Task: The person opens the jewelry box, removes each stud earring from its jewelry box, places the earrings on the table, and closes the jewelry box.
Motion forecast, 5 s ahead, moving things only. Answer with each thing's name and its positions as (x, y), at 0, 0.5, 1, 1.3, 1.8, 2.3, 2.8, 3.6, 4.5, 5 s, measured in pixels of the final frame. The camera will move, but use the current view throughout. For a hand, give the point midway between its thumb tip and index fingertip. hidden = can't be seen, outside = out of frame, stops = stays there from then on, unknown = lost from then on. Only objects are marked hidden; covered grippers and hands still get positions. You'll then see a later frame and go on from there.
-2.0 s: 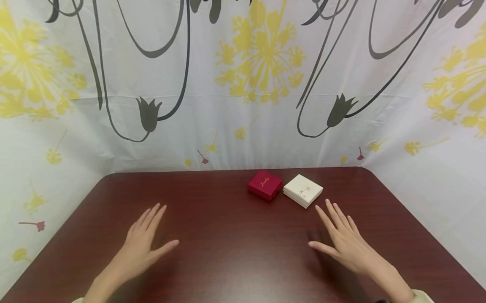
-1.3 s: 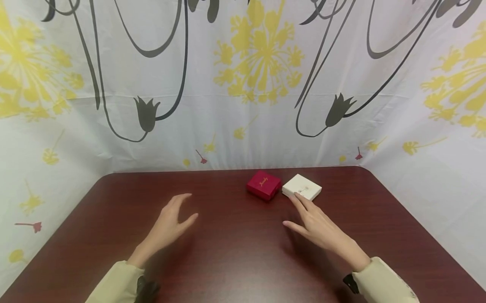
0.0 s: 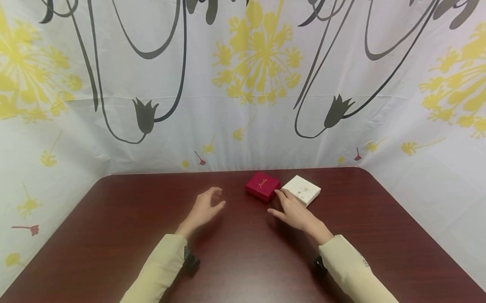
red jewelry box lid with gold lettering: (262, 183) (262, 183) (262, 183) (262, 183) (262, 183) (262, 183) (260, 184) (258, 189) (254, 197) (251, 203)
red jewelry box base: (262, 190) (262, 190) (262, 190) (262, 190) (262, 190) (262, 190) (259, 190) (257, 195) (253, 204) (251, 209)
left hand: (228, 197) (235, 193) (238, 190) (242, 188) (248, 187) (252, 188) (256, 190) (255, 194) (252, 201) (251, 205)
right hand: (276, 201) (275, 195) (272, 192) (270, 191) (267, 190) (265, 191) (264, 193) (264, 198) (261, 206) (260, 211)

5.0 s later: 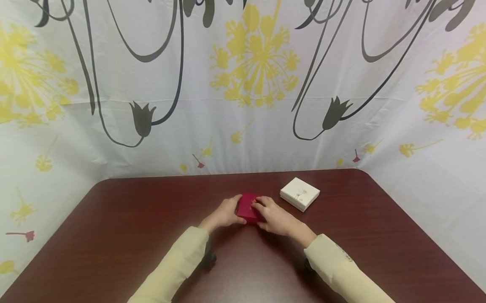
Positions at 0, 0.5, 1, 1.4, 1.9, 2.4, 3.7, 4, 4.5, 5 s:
red jewelry box lid with gold lettering: (250, 205) (248, 212) (247, 216) (246, 220) (245, 224) (246, 225) (247, 231) stops
red jewelry box base: (250, 212) (248, 219) (247, 223) (246, 227) (245, 230) (246, 232) (247, 238) stops
left hand: (249, 208) (246, 214) (245, 221) (240, 222) (240, 225) (240, 227) (239, 233) stops
right hand: (259, 214) (257, 221) (256, 226) unknown

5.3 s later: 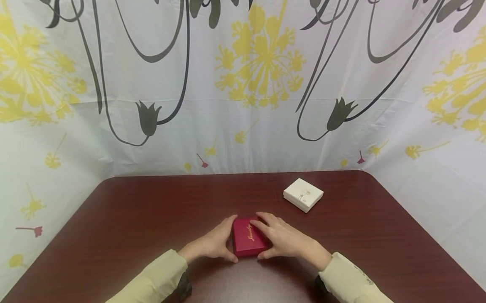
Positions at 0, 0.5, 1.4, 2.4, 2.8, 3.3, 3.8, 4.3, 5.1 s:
right hand: (259, 240) (253, 240) (250, 238) (250, 238) (246, 236) stops

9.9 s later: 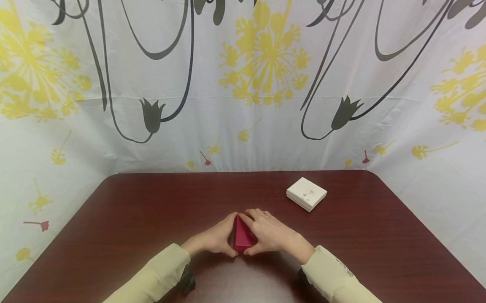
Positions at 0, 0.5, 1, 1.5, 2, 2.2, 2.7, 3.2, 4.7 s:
right hand: (246, 234) (255, 234) (255, 235) (257, 235) (257, 235) (257, 234) (262, 233) stops

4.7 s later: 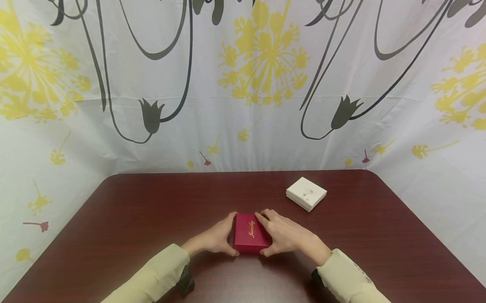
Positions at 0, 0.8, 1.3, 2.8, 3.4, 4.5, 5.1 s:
red jewelry box lid with gold lettering: (251, 230) (252, 229) (251, 228) (267, 206) stops
right hand: (262, 233) (263, 231) (263, 230) (279, 211) stops

